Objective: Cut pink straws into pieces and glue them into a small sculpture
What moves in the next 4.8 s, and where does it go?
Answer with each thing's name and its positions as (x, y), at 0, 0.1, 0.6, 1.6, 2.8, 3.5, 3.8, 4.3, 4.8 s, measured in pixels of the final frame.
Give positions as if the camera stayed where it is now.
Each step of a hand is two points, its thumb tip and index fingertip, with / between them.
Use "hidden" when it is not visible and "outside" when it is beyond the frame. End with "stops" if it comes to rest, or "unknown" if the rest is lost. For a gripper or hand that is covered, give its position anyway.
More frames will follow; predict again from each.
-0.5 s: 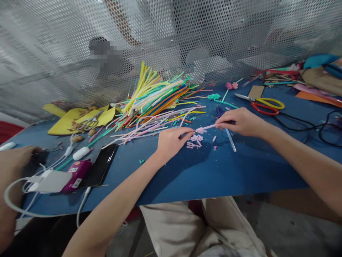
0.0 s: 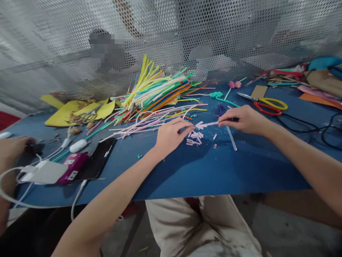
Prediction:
pink pipe-cleaner sprig sculpture: (206, 125) (206, 124) (205, 122) (206, 117) (209, 122) (213, 127) (213, 128) (215, 131) (215, 131)
left hand: (194, 128)/(193, 128) (193, 128)/(193, 128) (191, 126)/(191, 127) (196, 129)/(194, 124) (197, 128)/(197, 126) (196, 133)/(196, 133) (200, 134)/(199, 128) (203, 138)/(201, 131) (198, 135)/(198, 134)
right hand: (221, 125)/(218, 126) (222, 122)/(219, 124) (231, 104)/(227, 104) (205, 132)/(204, 133) (204, 135)/(201, 136) stops

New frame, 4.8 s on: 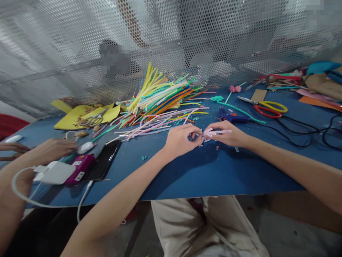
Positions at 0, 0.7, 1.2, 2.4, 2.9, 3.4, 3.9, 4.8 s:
pink pipe-cleaner sprig sculpture: (216, 133) (212, 127) (211, 124) (208, 115) (209, 115) (212, 123) (208, 119) (215, 126)
left hand: (200, 137)/(201, 135) (197, 132)/(196, 132) (196, 129)/(196, 130) (195, 126)/(195, 127) (195, 125)/(194, 125) (202, 132)/(200, 129) (196, 128)/(195, 128) (200, 132)/(199, 132)
right hand: (207, 137)/(205, 138) (207, 136)/(207, 136) (209, 136)/(206, 137) (202, 138)/(199, 136) (199, 139)/(199, 139) (205, 132)/(203, 129) (205, 136)/(204, 137) (204, 132)/(202, 135)

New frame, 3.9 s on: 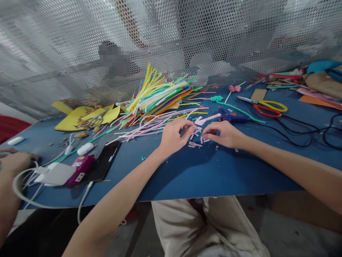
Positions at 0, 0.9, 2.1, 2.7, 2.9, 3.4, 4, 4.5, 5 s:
pink pipe-cleaner sprig sculpture: (207, 119) (214, 126) (204, 115) (211, 124) (215, 130) (214, 130) (213, 128) (214, 130) (214, 131)
left hand: (195, 128)/(194, 128) (199, 132)/(198, 133) (193, 124)/(189, 127) (202, 134)/(196, 131) (206, 140)/(199, 133) (202, 134)/(198, 132) (201, 134)/(198, 130) (203, 136)/(198, 131) (199, 135)/(198, 133)
right hand: (205, 137)/(203, 138) (203, 133)/(202, 135) (210, 139)/(212, 140) (205, 131)/(205, 121) (205, 131)/(205, 120) (205, 132)/(205, 123) stops

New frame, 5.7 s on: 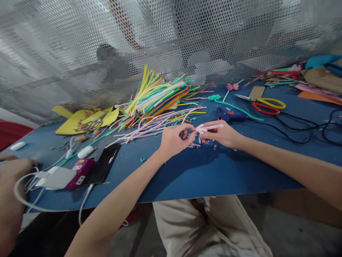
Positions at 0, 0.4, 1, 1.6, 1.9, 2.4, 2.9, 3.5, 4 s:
pink pipe-cleaner sprig sculpture: (209, 128) (207, 124) (205, 130) (201, 125) stops
left hand: (194, 133)/(193, 132) (194, 133)/(192, 133) (190, 133)/(189, 133) (191, 130)/(187, 130) (190, 129)/(185, 133) (190, 129)/(184, 134) stops
right hand: (200, 137)/(197, 136) (204, 126)/(204, 125) (248, 83)/(257, 78) (238, 94)/(237, 91) (236, 99)/(238, 100) (227, 110)/(234, 107) (222, 117)/(223, 109) (221, 118)/(213, 116) (220, 117)/(213, 115)

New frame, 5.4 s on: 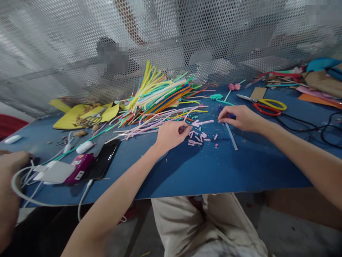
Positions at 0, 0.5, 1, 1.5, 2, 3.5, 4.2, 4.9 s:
pink pipe-cleaner sprig sculpture: (203, 123) (215, 149) (217, 156) (214, 159) (216, 156) (218, 157) (217, 151) (214, 144)
left hand: (191, 128)/(185, 132) (199, 139)/(199, 135) (200, 140)/(199, 139) (198, 139)/(196, 138) (199, 138)/(198, 139) (203, 144)/(207, 130) (202, 139)/(206, 132) (201, 136)/(200, 136)
right hand: (220, 122)/(219, 121) (209, 134)/(203, 117) (210, 129)/(200, 114) (231, 100)/(222, 101) (204, 138)/(200, 137) (209, 131)/(208, 129) (226, 104)/(229, 105) unknown

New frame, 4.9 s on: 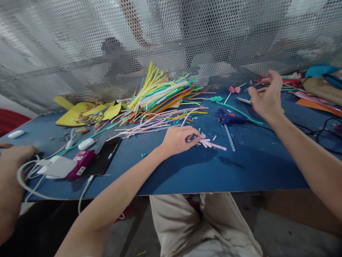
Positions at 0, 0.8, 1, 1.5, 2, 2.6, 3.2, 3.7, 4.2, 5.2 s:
pink pipe-cleaner sprig sculpture: (213, 145) (218, 151) (218, 151) (218, 150) (215, 142) (204, 126) (203, 126) (203, 130) stops
left hand: (200, 137)/(199, 137) (201, 142)/(205, 126) (202, 142)/(205, 126) (201, 142)/(205, 127) (200, 140)/(203, 126) (196, 132)/(195, 125) (194, 130)/(195, 128) (195, 131)/(196, 130) (197, 133)/(199, 132) (198, 134)/(199, 133)

